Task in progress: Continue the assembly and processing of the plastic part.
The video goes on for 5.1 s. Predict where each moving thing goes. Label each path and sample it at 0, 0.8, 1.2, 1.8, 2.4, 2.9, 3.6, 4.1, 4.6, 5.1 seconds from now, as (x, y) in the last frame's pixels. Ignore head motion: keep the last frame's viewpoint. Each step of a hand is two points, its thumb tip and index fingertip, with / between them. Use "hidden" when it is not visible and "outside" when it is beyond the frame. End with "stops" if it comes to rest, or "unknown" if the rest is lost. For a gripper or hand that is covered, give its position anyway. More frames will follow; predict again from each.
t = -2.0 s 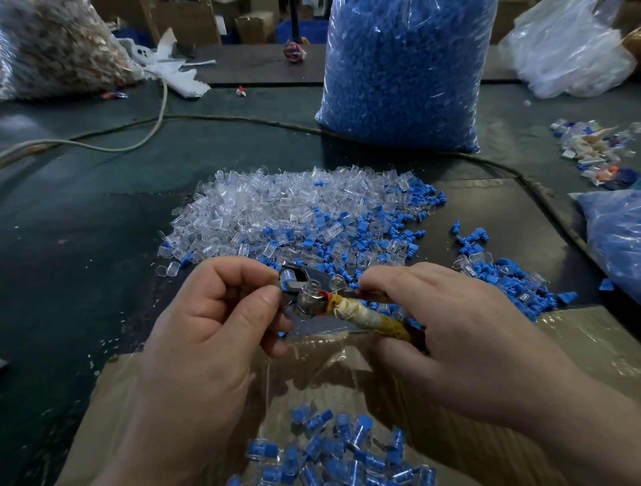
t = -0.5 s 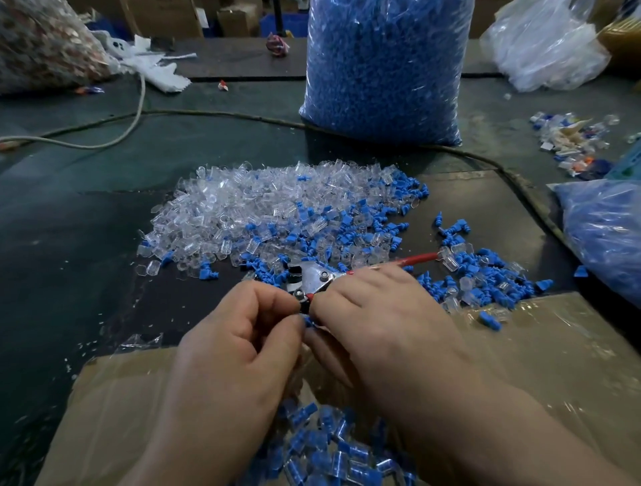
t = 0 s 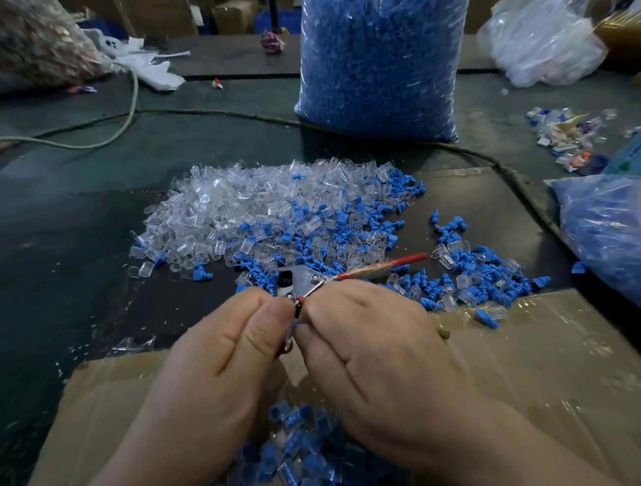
blue and clear plastic assembly: (293, 327) (304, 386) (293, 373) stops
small blue plastic plug: hidden hidden hidden hidden hidden hidden hidden (292, 311) (284, 307) (278, 304)
clear plastic cap: hidden hidden hidden hidden (239, 290) (251, 287) hidden hidden hidden (276, 300)
left hand: (316, 299)/(299, 324) (313, 392)/(298, 369) (261, 309)/(242, 252) (248, 311)/(258, 298) (249, 296)/(252, 271) (263, 301)/(253, 267) (266, 301)/(273, 287) (322, 343)/(296, 319) (310, 334)/(300, 300) (277, 324)/(274, 305)
right hand: (289, 323)/(319, 347) (304, 332)/(321, 336) (283, 332)/(284, 296) (271, 307)/(274, 305) (293, 311)/(282, 310) (300, 296)/(297, 285) (272, 348)/(283, 338) (283, 315)/(277, 297) (300, 315)/(282, 306) (343, 297)/(337, 226)

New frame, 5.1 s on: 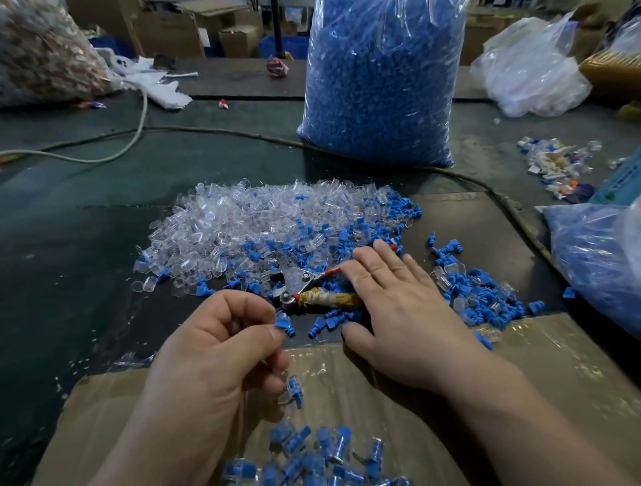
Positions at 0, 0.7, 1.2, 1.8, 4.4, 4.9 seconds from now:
pliers with red and yellow handles: (329, 287) (326, 282) (337, 327) (348, 328) (308, 297) (308, 297)
small blue plastic plug: (283, 324) (270, 312) (273, 311) (277, 310) (312, 356) (292, 382)
clear plastic cap: (281, 320) (269, 309) (273, 308) (278, 306) (301, 354) (287, 379)
left hand: (282, 343)/(279, 324) (270, 329)/(267, 311) (269, 325)/(268, 311) (276, 332)/(272, 315) (313, 360)/(307, 358) (322, 401)/(314, 378)
right hand: (343, 317)/(339, 247) (345, 300)/(345, 270) (358, 360)/(334, 301) (369, 371)/(337, 297) (318, 349)/(337, 372) (308, 398)/(319, 403)

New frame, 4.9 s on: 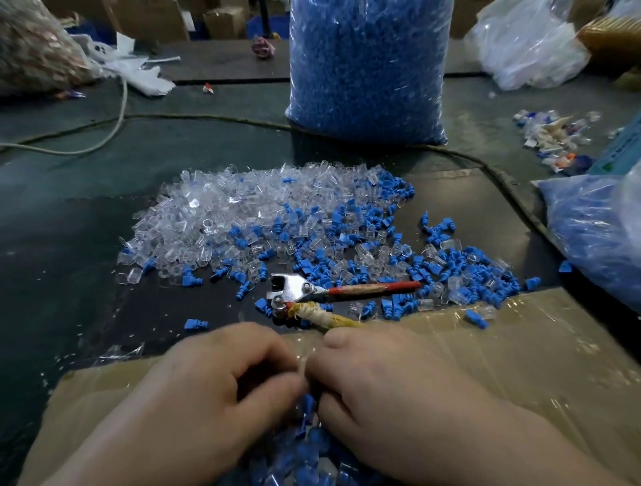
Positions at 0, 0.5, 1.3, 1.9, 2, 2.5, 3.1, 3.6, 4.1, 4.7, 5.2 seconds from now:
pliers with red and yellow handles: (325, 303) (325, 303) (325, 303) (325, 303) (325, 303) (325, 303) (325, 303) (325, 303) (318, 299) (323, 300) (308, 293)
small blue plastic plug: (274, 366) (255, 391) stops
clear plastic cap: (267, 364) (255, 388) stops
small blue plastic plug: (195, 325) (212, 323) (202, 312) (238, 297) (251, 306) (269, 313) (291, 334) (262, 296) (264, 296) (263, 297) (238, 281)
clear plastic cap: hidden (246, 327) (261, 316) (273, 307) (268, 311) (281, 321) (300, 329) (268, 295) (269, 294) (267, 296) (244, 277)
left hand: (308, 385)/(301, 362) (235, 316)/(235, 302) (187, 298)/(199, 279) (239, 298)/(232, 275) (265, 310)/(246, 281) (247, 308)/(257, 274) (294, 375)/(290, 317) (255, 317)/(260, 306) (258, 313)/(262, 305) (257, 315)/(260, 304) (242, 295)/(240, 288)
right hand: (295, 382)/(307, 387) (259, 318)/(259, 317) (228, 320)/(220, 314) (272, 315)/(271, 321) (263, 320)/(266, 329) (281, 325)/(271, 334) (293, 320)/(297, 332) (332, 314)/(331, 260) (315, 344)/(320, 265) (331, 325)/(328, 274) (324, 329)/(301, 264)

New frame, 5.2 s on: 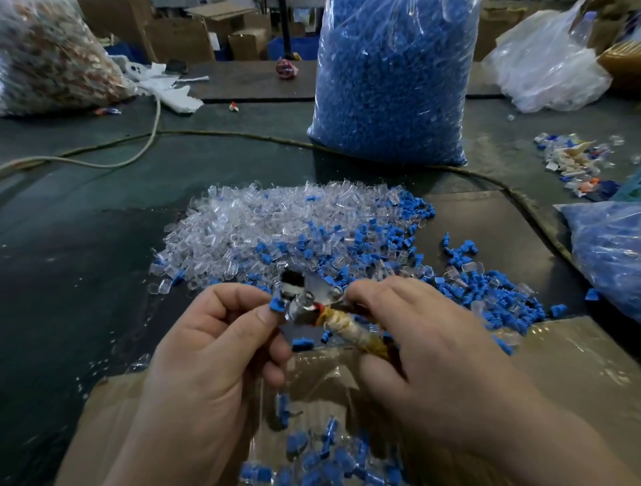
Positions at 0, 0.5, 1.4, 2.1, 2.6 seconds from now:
pliers with red and yellow handles: (335, 316) (339, 323) (350, 316) (357, 310) (357, 310)
small blue plastic plug: (276, 305) (276, 301) (305, 338) (317, 346) hidden
left hand: (276, 315)/(274, 309) (271, 322)/(272, 308) (302, 340)/(301, 326) (313, 347)/(306, 345) (320, 373)/(316, 368)
right hand: (353, 353)/(329, 287) (349, 366)/(323, 302) (328, 339)/(341, 303) (315, 344)/(338, 369) (316, 366)/(346, 381)

